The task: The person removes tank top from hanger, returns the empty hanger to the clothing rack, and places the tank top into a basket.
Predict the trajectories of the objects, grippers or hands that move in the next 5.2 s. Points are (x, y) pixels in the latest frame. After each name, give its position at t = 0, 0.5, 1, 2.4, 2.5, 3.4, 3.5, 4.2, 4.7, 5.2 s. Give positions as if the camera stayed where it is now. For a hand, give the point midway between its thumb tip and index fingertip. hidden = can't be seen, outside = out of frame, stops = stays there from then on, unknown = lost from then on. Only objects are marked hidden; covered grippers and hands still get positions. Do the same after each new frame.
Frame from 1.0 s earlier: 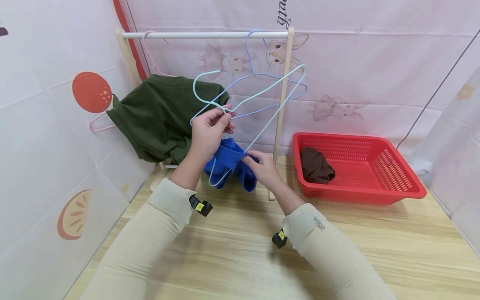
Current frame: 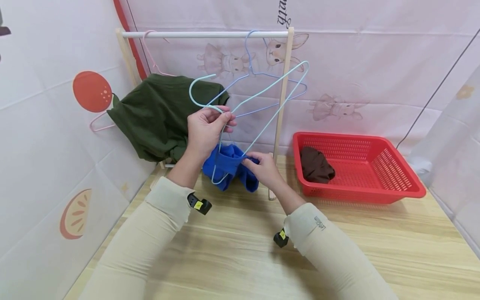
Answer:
mint green hanger: (255, 114) (254, 111) (253, 102) (187, 94) (184, 92) (188, 92) (191, 90) (202, 91) (209, 97) (212, 94)
left hand: (228, 112) (227, 110) (224, 105) (153, 72) (150, 71) (180, 68) (186, 67) (208, 67) (213, 75) (211, 74)
right hand: (238, 159) (234, 165) (232, 172) (237, 176) (237, 176) (238, 176) (238, 176) (241, 176) (241, 175) (243, 168)

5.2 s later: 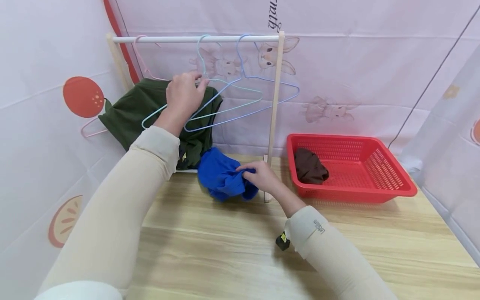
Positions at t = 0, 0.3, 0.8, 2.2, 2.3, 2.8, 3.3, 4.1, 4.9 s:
blue tank top: (223, 176) (226, 174) (235, 171) (252, 176) (251, 176) (244, 169) (233, 162) (251, 153) (243, 155)
left hand: (203, 77) (207, 84) (225, 142) (245, 158) (242, 160) (232, 147) (230, 136) (254, 136) (231, 141)
right hand: (237, 171) (242, 163) (249, 155) (249, 158) (249, 160) (248, 166) (240, 157) (233, 158) (247, 151)

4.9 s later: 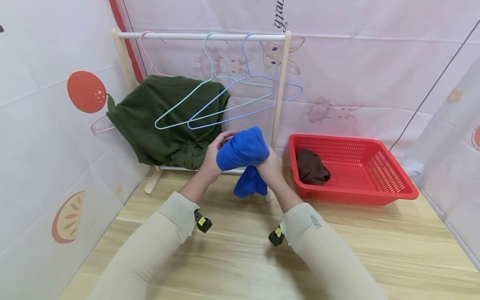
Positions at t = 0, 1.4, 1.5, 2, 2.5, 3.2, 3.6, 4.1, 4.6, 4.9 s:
blue tank top: (246, 154) (253, 162) (252, 163) (255, 164) (254, 165) (252, 164) (240, 162) (243, 153) (249, 153) (251, 155)
left hand: (234, 140) (252, 153) (252, 153) (251, 151) (253, 159) (250, 159) (237, 153) (239, 148) (245, 146) (238, 143)
right hand: (250, 151) (251, 146) (251, 145) (256, 142) (255, 144) (252, 148) (254, 146) (248, 149) (250, 147) (252, 146)

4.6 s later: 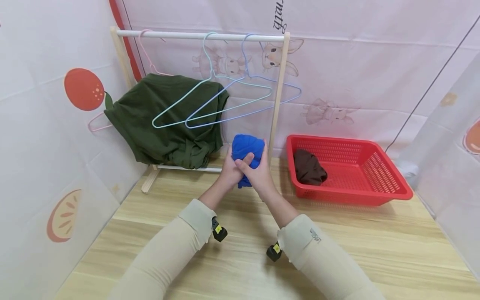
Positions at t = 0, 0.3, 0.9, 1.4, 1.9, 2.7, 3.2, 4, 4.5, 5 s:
blue tank top: (247, 153) (249, 155) (253, 153) (261, 153) (270, 152) (320, 148) (339, 150) (338, 163) (333, 169) (335, 171)
left hand: (243, 146) (237, 143) (238, 142) (246, 142) (257, 143) (295, 162) (312, 182) (316, 186) stops
right hand: (248, 147) (251, 146) (254, 145) (263, 144) (275, 140) (326, 134) (344, 138) (338, 149) (332, 158) (339, 161)

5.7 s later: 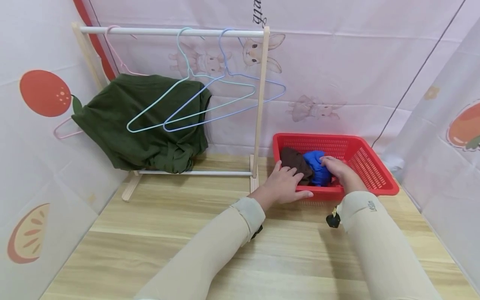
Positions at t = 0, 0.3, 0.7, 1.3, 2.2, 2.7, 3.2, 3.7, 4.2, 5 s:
dark green tank top: (143, 122) (143, 122) (143, 122) (143, 122) (143, 122) (143, 122) (143, 122) (143, 122) (143, 122) (154, 123)
left hand: (304, 184) (304, 183) (304, 184) (304, 185) (276, 168) (243, 157) (197, 152) (148, 126) (116, 70) (121, 63)
right hand: (318, 162) (317, 163) (314, 162) (312, 163) (284, 139) (256, 124) (251, 122) (250, 125) stops

